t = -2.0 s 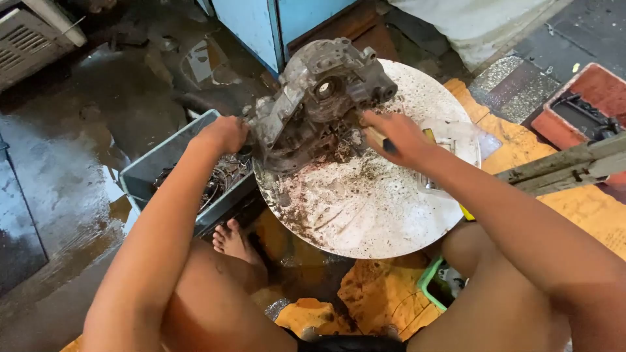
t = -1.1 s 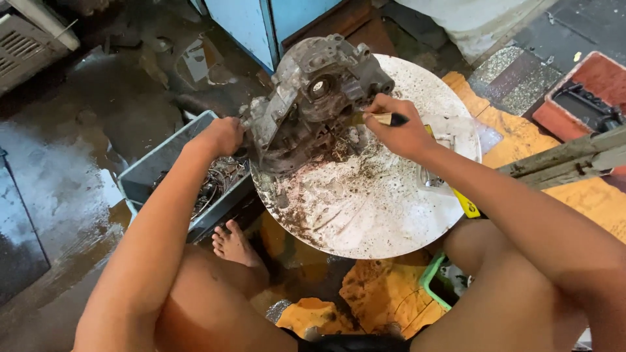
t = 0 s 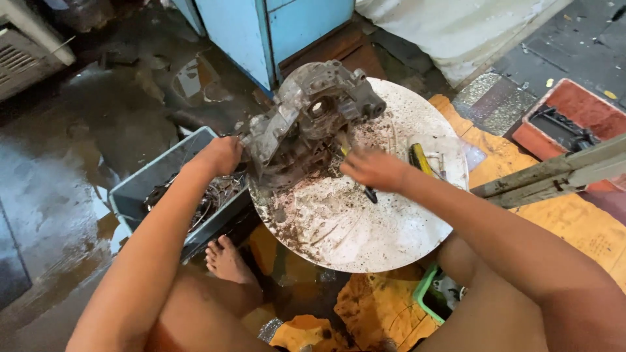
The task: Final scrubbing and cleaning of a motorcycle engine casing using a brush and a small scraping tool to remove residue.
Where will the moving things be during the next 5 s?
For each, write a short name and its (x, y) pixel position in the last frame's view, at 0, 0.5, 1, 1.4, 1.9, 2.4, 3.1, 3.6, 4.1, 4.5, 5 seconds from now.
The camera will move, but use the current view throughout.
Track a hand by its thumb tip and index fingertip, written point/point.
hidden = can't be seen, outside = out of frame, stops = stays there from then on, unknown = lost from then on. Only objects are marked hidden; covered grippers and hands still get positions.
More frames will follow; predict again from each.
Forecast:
wooden brush with black handle tip: (356, 168) (355, 179) (369, 169) (384, 144) (371, 159) (332, 182) (319, 179) (320, 185) (328, 174) (329, 186) (334, 180)
right hand: (361, 166)/(348, 168) (366, 176)/(347, 179) (380, 167)/(361, 170) (379, 144)/(377, 138) (378, 154)/(364, 154) (344, 190)/(331, 186) (320, 178)/(314, 169) (329, 189)/(319, 182) (344, 171)/(328, 165) (341, 185)/(329, 184) (345, 178)/(333, 176)

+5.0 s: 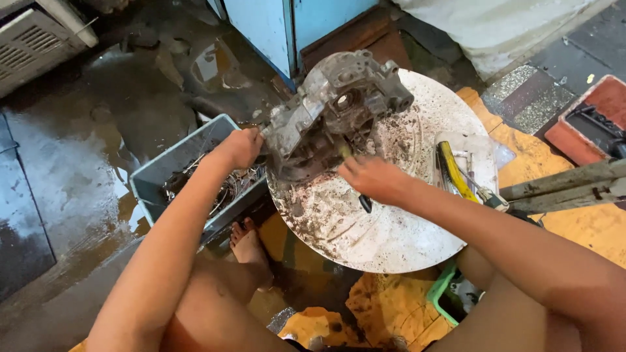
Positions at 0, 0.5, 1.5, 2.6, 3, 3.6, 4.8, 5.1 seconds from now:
wooden brush with black handle tip: (354, 176) (356, 175) (351, 173) (355, 170) (345, 181) (353, 178) (331, 194) (339, 186)
right hand: (365, 175)/(353, 172) (366, 177)/(353, 170) (362, 175)/(351, 168) (361, 174)/(350, 167) (349, 178)/(338, 173) (359, 180)/(351, 175) (335, 191)/(326, 190) (339, 185)/(336, 181)

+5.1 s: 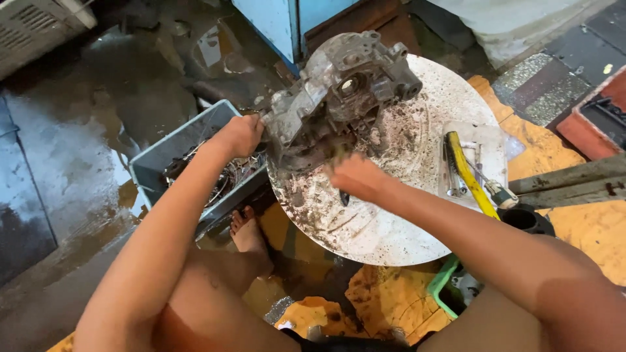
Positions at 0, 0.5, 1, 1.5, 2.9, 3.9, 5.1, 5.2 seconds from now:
wooden brush with black handle tip: (342, 176) (350, 178) (341, 180) (345, 163) (328, 132) (321, 134) (313, 134) (305, 147)
right hand: (342, 175)/(339, 172) (360, 178)/(353, 179) (347, 178)/(339, 177) (352, 157)/(337, 149) (318, 118)/(309, 131) (311, 135)/(312, 132) (320, 131)/(312, 128) (308, 140)/(305, 134)

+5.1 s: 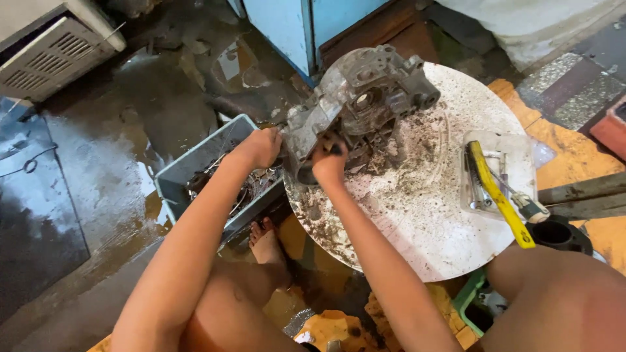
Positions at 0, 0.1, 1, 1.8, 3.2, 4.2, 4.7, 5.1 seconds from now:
wooden brush with black handle tip: (329, 145) (320, 158) (331, 151) (323, 153) (337, 152) (333, 152) (328, 177) (336, 168)
right hand: (335, 142)/(328, 138) (323, 152)/(321, 145) (329, 158)/(325, 165) (318, 148)/(314, 152) (318, 160)/(319, 153) (323, 168)/(325, 168) (329, 182)/(324, 166) (334, 170)/(330, 164)

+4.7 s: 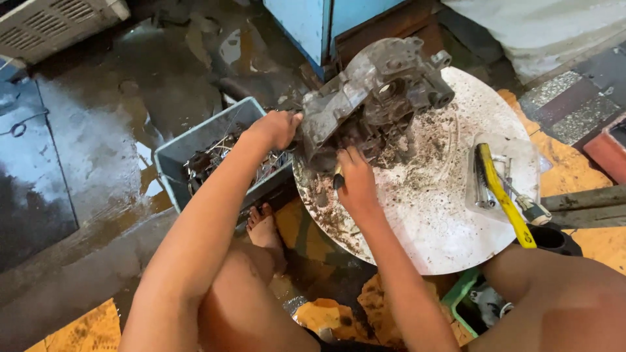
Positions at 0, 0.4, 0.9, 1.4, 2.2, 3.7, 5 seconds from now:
grey metal engine casing: (372, 101) (373, 100) (370, 102) (369, 103) (372, 100) (373, 105) (418, 130)
wooden brush with black handle tip: (339, 168) (349, 160) (342, 172) (337, 176) (346, 154) (381, 175) (443, 195)
left hand: (300, 116)/(289, 129) (302, 117)/(291, 128) (300, 121)/(291, 130) (302, 122)/(292, 131) (293, 128)/(291, 129) (305, 156)/(284, 133) (359, 192)/(338, 185)
right hand: (339, 173)/(337, 157) (347, 161)/(343, 155) (346, 179)/(338, 161) (328, 176)/(329, 174) (329, 160)/(338, 153) (396, 185)/(385, 179) (413, 203)/(405, 213)

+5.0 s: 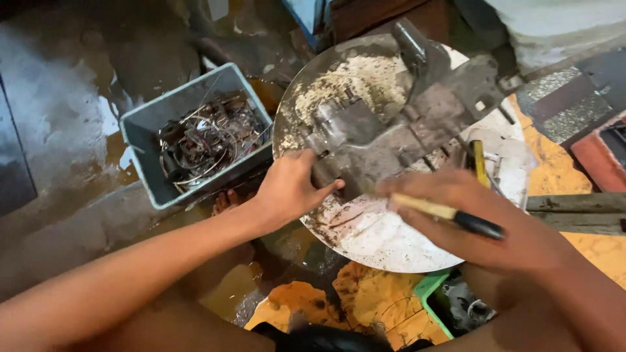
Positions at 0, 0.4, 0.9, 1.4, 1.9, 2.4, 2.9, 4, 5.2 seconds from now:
grey metal engine casing: (411, 122) (386, 116) (385, 117) (389, 114) (390, 112) (390, 110) (392, 111) (398, 100) (398, 99)
wooden brush with black handle tip: (430, 208) (356, 227) (336, 238) (331, 243) (333, 236) (331, 166) (332, 145) (360, 162) (362, 148)
left hand: (340, 185)/(318, 176) (315, 195)/(304, 170) (286, 174)/(290, 174) (294, 156)/(301, 157) (302, 156)/(308, 159) (304, 149)/(303, 157) (306, 151)/(309, 154) (321, 162)/(314, 141) (327, 178)/(320, 131)
right hand: (397, 214)/(387, 222) (351, 228)/(334, 219) (336, 221)/(316, 206) (335, 230)/(314, 217) (345, 221)/(322, 209) (343, 171)/(330, 156) (329, 161)/(321, 166) (375, 147)/(367, 137) (376, 148)/(364, 148)

